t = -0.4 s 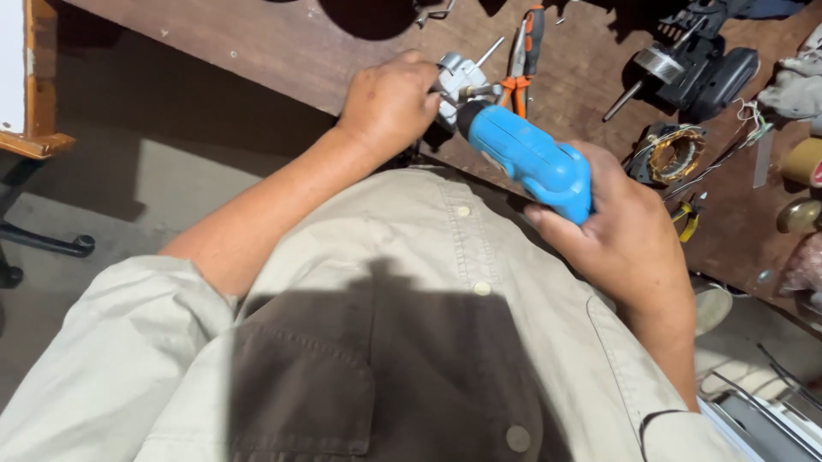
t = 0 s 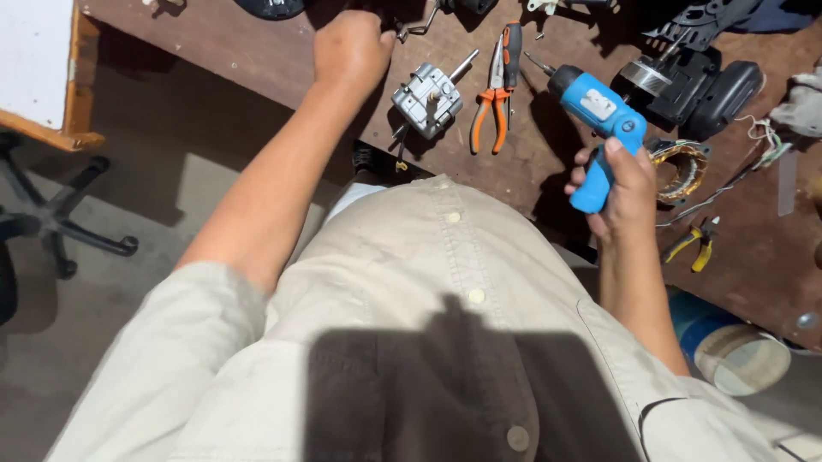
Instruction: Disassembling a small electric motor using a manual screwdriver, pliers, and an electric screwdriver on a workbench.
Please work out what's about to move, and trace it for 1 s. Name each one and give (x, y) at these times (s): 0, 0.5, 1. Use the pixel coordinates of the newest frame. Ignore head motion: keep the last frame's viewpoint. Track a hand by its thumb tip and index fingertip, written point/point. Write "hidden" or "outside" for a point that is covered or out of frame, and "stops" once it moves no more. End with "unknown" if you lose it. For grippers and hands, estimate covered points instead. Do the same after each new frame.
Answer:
blue electric screwdriver: (604, 118) (573, 114) (578, 124)
left hand: (394, 33)/(372, 45) (433, 90)/(403, 94) (358, 55)/(370, 85)
right hand: (607, 139)/(600, 124) (517, 144)/(549, 101) (416, 140)/(441, 76)

